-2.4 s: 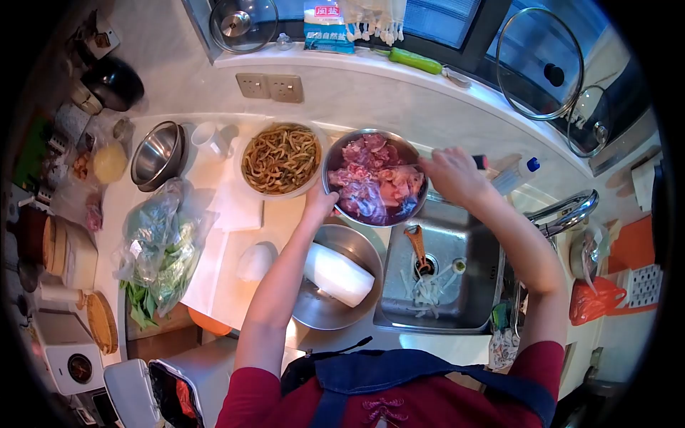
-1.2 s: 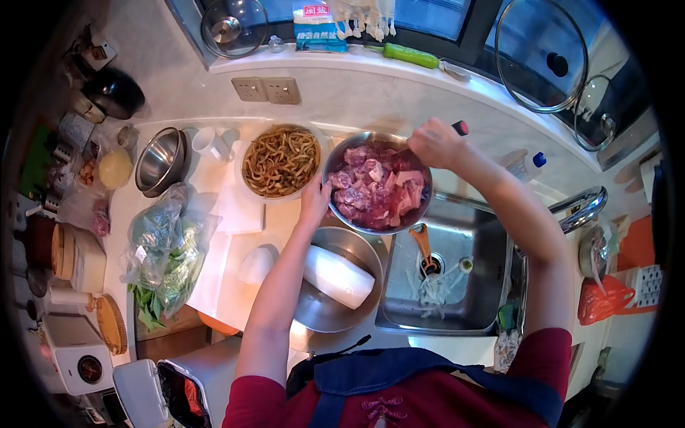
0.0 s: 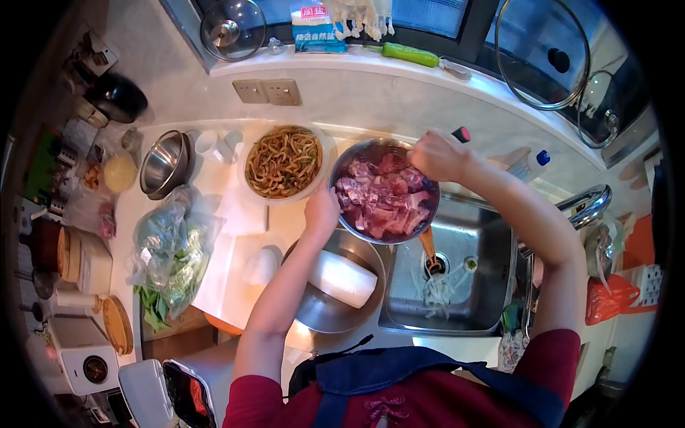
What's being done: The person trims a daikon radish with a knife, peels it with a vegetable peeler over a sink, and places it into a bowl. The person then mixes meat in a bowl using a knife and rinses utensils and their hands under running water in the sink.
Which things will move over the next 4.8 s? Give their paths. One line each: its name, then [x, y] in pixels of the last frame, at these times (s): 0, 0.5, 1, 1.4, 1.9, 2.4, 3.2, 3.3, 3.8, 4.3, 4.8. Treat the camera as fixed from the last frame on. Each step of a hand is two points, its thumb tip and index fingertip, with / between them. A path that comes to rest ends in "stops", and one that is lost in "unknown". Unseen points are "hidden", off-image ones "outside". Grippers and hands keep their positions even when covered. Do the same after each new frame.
kitchen knife with black and red handle: [420, 156] [471, 183] [443, 188] [428, 140] [451, 180] [453, 196] [462, 208] [469, 208] [434, 194] [442, 148] [457, 182]
left hand: [334, 185]/[326, 178] [333, 182]/[330, 178] [336, 181]/[331, 174] [336, 177]/[335, 168] [334, 178]/[333, 171] [332, 178]/[332, 174] [333, 182]/[332, 175] [333, 184]/[331, 176] [337, 193]/[332, 187] [338, 174]/[332, 172] [337, 176]/[334, 178]
right hand: [423, 163]/[428, 164] [485, 191]/[472, 182] [441, 190]/[435, 179] [435, 145]/[426, 140] [463, 179]/[467, 179] [473, 200]/[471, 198] [469, 216]/[468, 206] [483, 219]/[479, 207] [434, 199]/[436, 198] [459, 152]/[459, 153] [469, 186]/[472, 188]

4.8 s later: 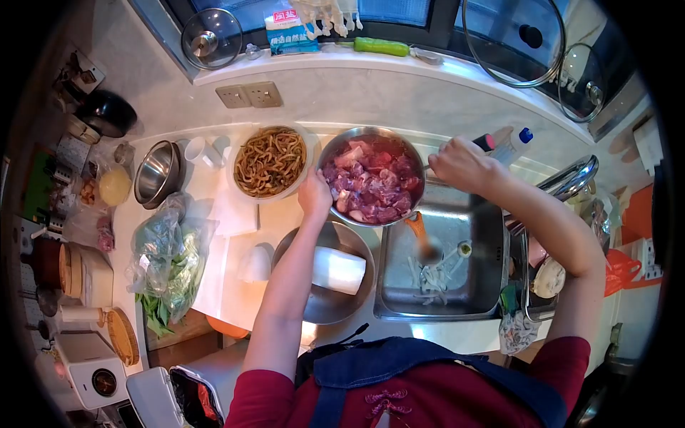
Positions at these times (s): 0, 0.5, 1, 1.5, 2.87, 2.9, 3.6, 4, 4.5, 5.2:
kitchen knife with black and red handle: [435, 164] [409, 168] [408, 147] [409, 163] [471, 273] [474, 273] [467, 260] [468, 268] [468, 266] [475, 245]
steel bowl of raw meat chunks: [371, 177] [368, 173] [366, 166] stops
left hand: [320, 170]/[317, 172] [322, 180]/[317, 181] [322, 178]/[316, 180] [321, 177]/[317, 180] [476, 280]/[475, 282] [476, 281]/[475, 282] [471, 263]/[470, 263] [471, 275]/[468, 275] [459, 283]/[460, 285] [485, 224]/[479, 215]
right hand: [447, 167]/[451, 168] [413, 176]/[416, 178] [417, 149]/[420, 152] [408, 171]/[412, 172] [475, 281]/[471, 278] [476, 282]/[473, 279] [537, 220]/[531, 221] [452, 251]/[449, 253] [465, 232]/[464, 220] [460, 267]/[459, 260]

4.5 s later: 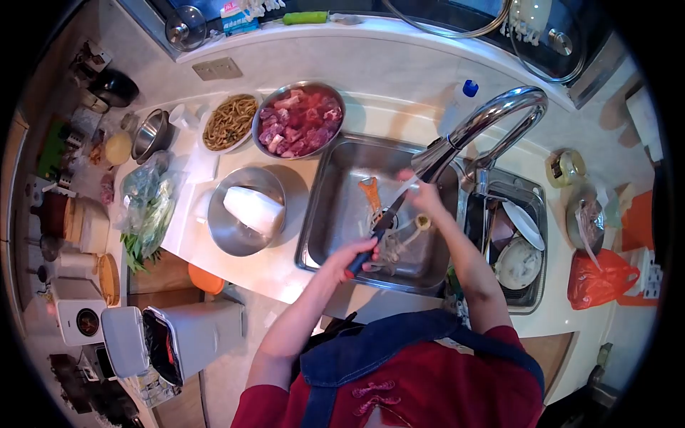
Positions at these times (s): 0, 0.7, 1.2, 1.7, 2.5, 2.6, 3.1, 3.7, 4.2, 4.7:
kitchen knife with black and red handle: [385, 220] [396, 199] [400, 204] [404, 204] [398, 192] [405, 213] [488, 269] hidden hidden hidden
left hand: [372, 236]/[376, 241] [408, 176]/[403, 167] [412, 179]/[413, 169] [403, 167]/[404, 170] [409, 185]/[408, 177] [412, 211]/[414, 194] [408, 173]/[413, 176] [399, 192]/[406, 192] [380, 246]/[382, 221] [373, 282]/[382, 260]
right hand: [402, 192]/[401, 180] [393, 229]/[394, 222] [398, 212]/[398, 217] [399, 228]/[401, 227] [405, 197]/[395, 202] [404, 200]/[395, 201] [483, 287]/[486, 277] [431, 204]/[425, 196] [419, 215]/[424, 195] [491, 185]/[512, 190]

